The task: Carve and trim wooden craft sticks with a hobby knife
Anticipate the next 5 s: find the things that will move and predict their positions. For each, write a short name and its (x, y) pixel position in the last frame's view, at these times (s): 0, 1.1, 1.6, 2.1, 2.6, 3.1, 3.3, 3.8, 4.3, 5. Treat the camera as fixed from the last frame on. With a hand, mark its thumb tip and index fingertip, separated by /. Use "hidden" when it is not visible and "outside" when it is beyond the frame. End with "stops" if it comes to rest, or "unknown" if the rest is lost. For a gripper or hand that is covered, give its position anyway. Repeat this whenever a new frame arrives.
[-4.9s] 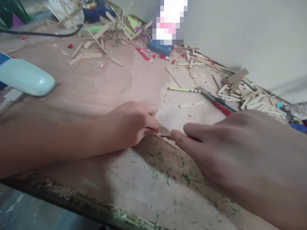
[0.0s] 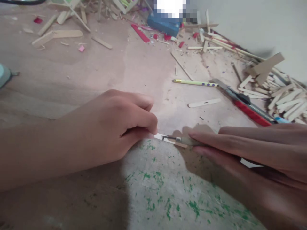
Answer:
hobby knife with pale handle: (188, 141) (188, 142) (188, 141) (188, 141) (199, 142) (189, 143) (188, 143) (188, 144) (183, 147) (180, 144)
left hand: (148, 117)/(146, 141) (146, 119)/(146, 140) (146, 118)/(145, 140) (143, 118)/(146, 139) (148, 120)/(148, 141) (148, 121)/(147, 141) (147, 120)/(147, 140) (145, 118)/(145, 140) (151, 115)/(145, 140) (154, 115)/(147, 139)
right hand: (198, 148)/(186, 138) (201, 155)/(186, 141) unknown

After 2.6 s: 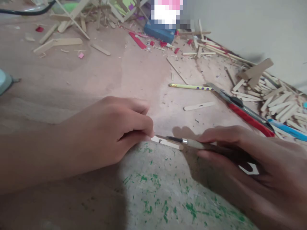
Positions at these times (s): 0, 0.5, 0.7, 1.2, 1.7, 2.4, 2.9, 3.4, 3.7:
hobby knife with pale handle: (194, 144) (185, 146) (184, 145) (184, 146) (179, 149) (176, 147) (175, 148) (177, 152) (177, 154)
left hand: (146, 123)/(146, 143) (145, 124)/(144, 143) (144, 123)/(144, 143) (142, 122)/(143, 143) (148, 118)/(143, 142) (151, 118)/(145, 142) (153, 118)/(139, 143) (147, 122)/(146, 142) (146, 121)/(140, 145)
right hand: (198, 150)/(185, 138) (204, 153)/(174, 138) (201, 154)/(174, 138) (206, 153)/(175, 137) (202, 174)/(176, 143) (181, 158)/(176, 141) (186, 165)/(173, 149) (187, 160)/(167, 153) (193, 170)/(171, 145)

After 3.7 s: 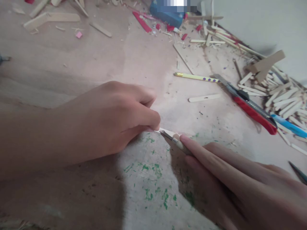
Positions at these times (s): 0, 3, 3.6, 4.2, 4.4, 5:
hobby knife with pale handle: (180, 146) hidden (181, 138) (184, 139) (193, 134) (191, 134)
left hand: (151, 109)/(142, 135) (156, 113)/(146, 134) (156, 114)/(155, 132) (151, 114)/(153, 133) stops

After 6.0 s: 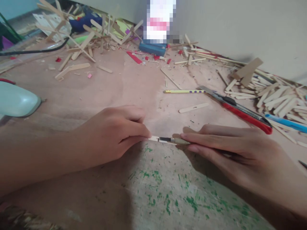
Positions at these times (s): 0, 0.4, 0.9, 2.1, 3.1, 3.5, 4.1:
hobby knife with pale handle: (181, 141) (180, 142) (180, 142) (176, 143) stops
left hand: (149, 126)/(147, 141) (149, 126)/(147, 140) (146, 126)/(147, 141) (144, 127)/(146, 143) stops
right hand: (188, 145)/(174, 140) (185, 143)/(169, 138) (185, 146)/(172, 142) (182, 150)/(172, 142) (181, 149)/(171, 142) stops

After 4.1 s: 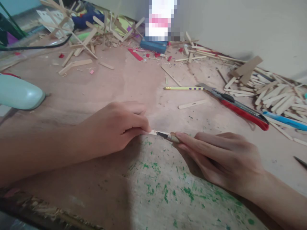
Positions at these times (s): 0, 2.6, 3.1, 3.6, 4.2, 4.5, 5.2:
hobby knife with pale handle: (175, 139) (172, 138) (170, 138) (175, 138) (177, 138) (177, 137) (180, 132)
notched wooden craft stick: (155, 132) hidden hidden hidden (149, 128) (147, 129) (151, 124)
right hand: (178, 141)/(172, 134) (177, 142)/(169, 135) (175, 142)/(169, 134) (181, 141)/(172, 133) (185, 141)/(174, 135) (187, 141)/(174, 135) (191, 134)/(176, 129)

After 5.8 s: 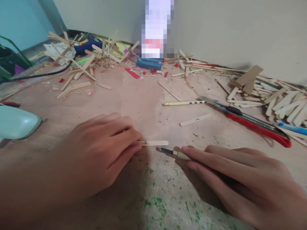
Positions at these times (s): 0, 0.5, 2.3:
notched wooden craft stick: (148, 143) (148, 143) (153, 164)
left hand: (137, 136)/(137, 144) (139, 136)/(137, 143) (130, 149)/(157, 154)

